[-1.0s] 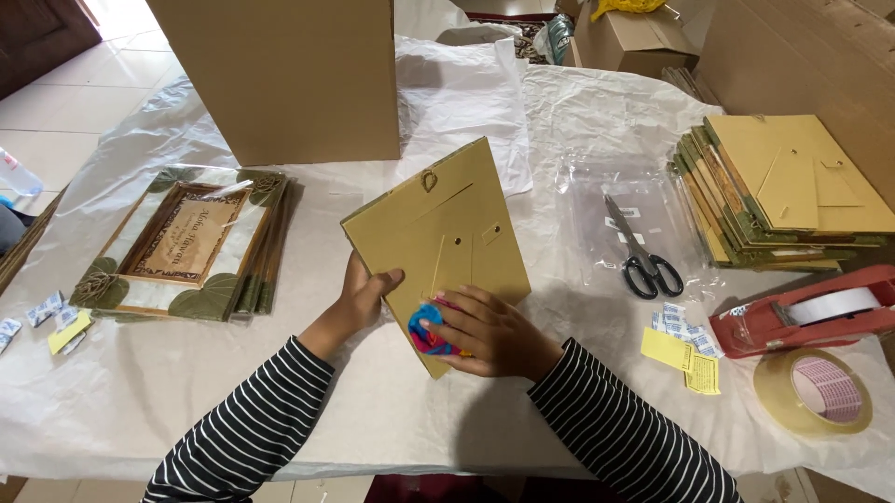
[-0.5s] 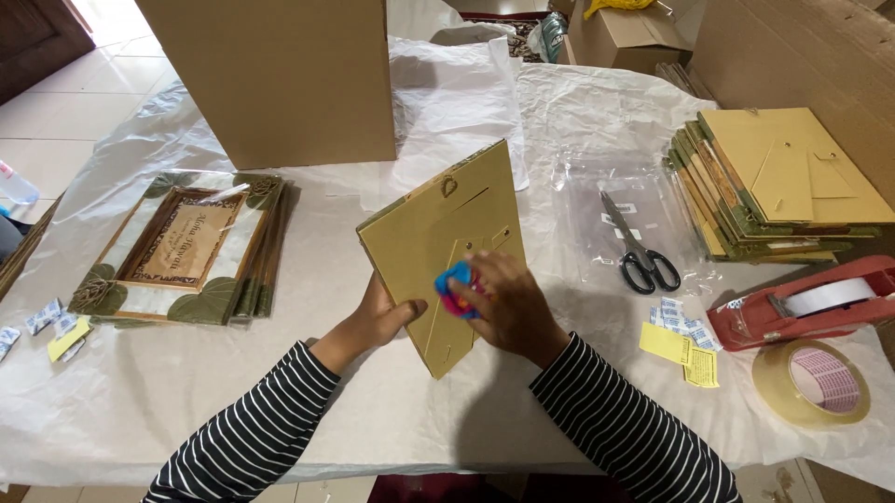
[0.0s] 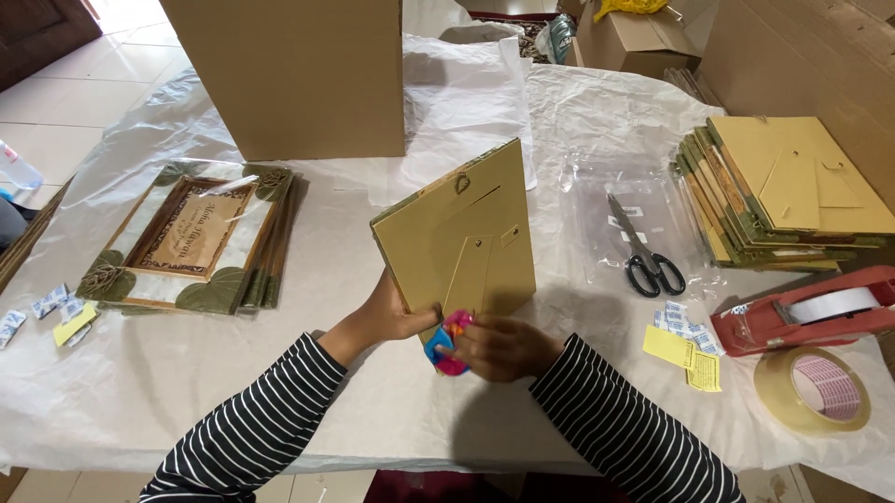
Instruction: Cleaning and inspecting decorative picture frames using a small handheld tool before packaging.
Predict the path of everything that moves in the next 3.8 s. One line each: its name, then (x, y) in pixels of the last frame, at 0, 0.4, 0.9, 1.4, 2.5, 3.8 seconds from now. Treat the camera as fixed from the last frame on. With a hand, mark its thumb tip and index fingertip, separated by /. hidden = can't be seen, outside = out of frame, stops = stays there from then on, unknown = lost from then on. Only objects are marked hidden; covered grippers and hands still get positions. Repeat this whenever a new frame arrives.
picture frame with tan easel back: (456, 246) (454, 249) (449, 252) (436, 244) stops
multicolored cleaning cloth: (447, 345) (479, 300) (507, 262) (488, 276) (470, 257) (452, 328)
left hand: (440, 307)/(450, 272) (442, 311)/(450, 289) (454, 313)/(454, 280) (447, 291)/(436, 234) (455, 270)/(438, 228) (449, 272)/(437, 227)
right hand: (456, 352)/(455, 354) (489, 311)/(477, 297) (510, 272)/(505, 256) (480, 298)/(484, 283) (444, 352)/(454, 282) (457, 338)/(469, 332)

